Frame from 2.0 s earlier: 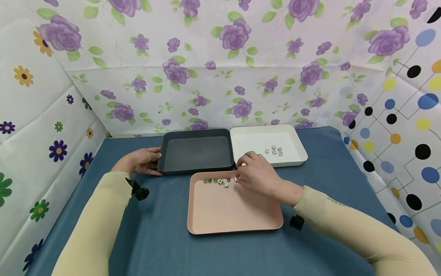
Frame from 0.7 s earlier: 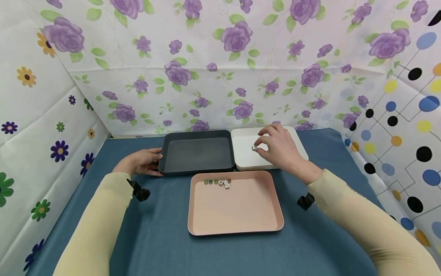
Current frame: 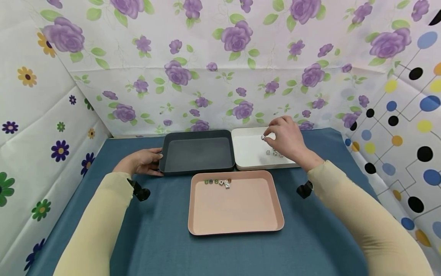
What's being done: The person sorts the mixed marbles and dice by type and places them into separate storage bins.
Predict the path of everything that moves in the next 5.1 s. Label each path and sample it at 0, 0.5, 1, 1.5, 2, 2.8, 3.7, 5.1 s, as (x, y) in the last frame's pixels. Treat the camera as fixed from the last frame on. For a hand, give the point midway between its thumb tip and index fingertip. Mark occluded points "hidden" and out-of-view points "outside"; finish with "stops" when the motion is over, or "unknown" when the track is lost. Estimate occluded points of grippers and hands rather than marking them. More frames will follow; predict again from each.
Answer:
white die: (263, 137) (263, 144) (262, 152) (264, 156) stops
right hand: (261, 139) (261, 145) (260, 150) (260, 148) (256, 147) (242, 156) (228, 181) (226, 185)

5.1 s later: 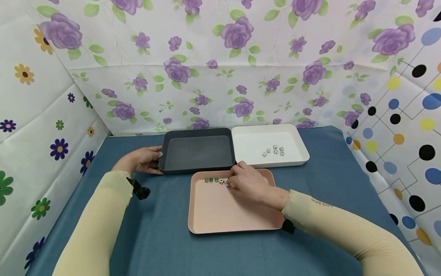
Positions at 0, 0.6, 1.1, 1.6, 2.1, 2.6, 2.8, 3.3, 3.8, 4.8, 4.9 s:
white die: (229, 186) (231, 191) (232, 192) (233, 186) (237, 177) (241, 167) (244, 162) (254, 143) (260, 133) (261, 147) (261, 147)
right hand: (226, 184) (229, 187) (230, 188) (231, 184) (235, 176) (239, 167) (242, 161) (251, 144) (258, 135) (258, 147) (258, 147)

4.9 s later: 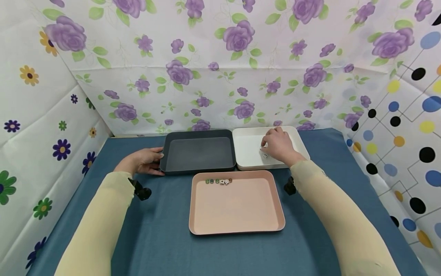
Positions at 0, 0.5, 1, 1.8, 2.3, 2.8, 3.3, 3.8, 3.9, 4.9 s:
right hand: (259, 149) (259, 147) (256, 144) (244, 148) (236, 155) (232, 162) (227, 172) (226, 177) stops

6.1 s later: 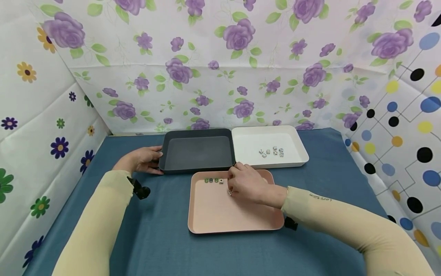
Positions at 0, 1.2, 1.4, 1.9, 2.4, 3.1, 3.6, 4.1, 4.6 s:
white die: (229, 192) (251, 150) (260, 142) (281, 140) (290, 148) (290, 154) stops
right hand: (229, 190) (249, 150) (258, 144) (279, 141) (288, 146) (284, 145) (273, 144) (263, 146) (248, 154)

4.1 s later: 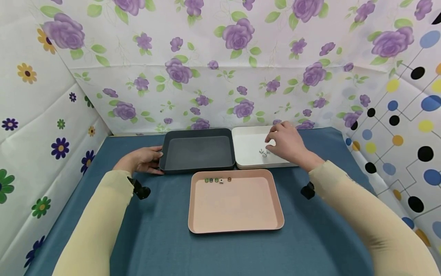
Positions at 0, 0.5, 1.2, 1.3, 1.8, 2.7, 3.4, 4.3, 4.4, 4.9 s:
brown marble: (229, 179) (229, 179) (229, 179) (229, 179) (229, 179) (229, 180) (232, 184) (237, 165) (239, 158) (231, 147)
right hand: (263, 145) (248, 153) (236, 167) (234, 169) (228, 177) (225, 176) (233, 178) (237, 163) (237, 157) (229, 147)

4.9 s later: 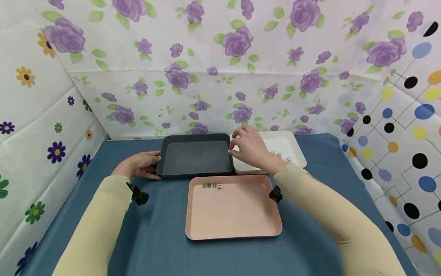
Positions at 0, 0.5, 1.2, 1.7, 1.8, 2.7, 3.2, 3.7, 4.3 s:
brown marble: (229, 152) (225, 153) (228, 162) (228, 162) (228, 162) hidden hidden hidden hidden
right hand: (228, 152) (223, 152) (224, 151) (225, 153) (224, 154) (220, 169) (218, 178) (218, 181) (217, 182)

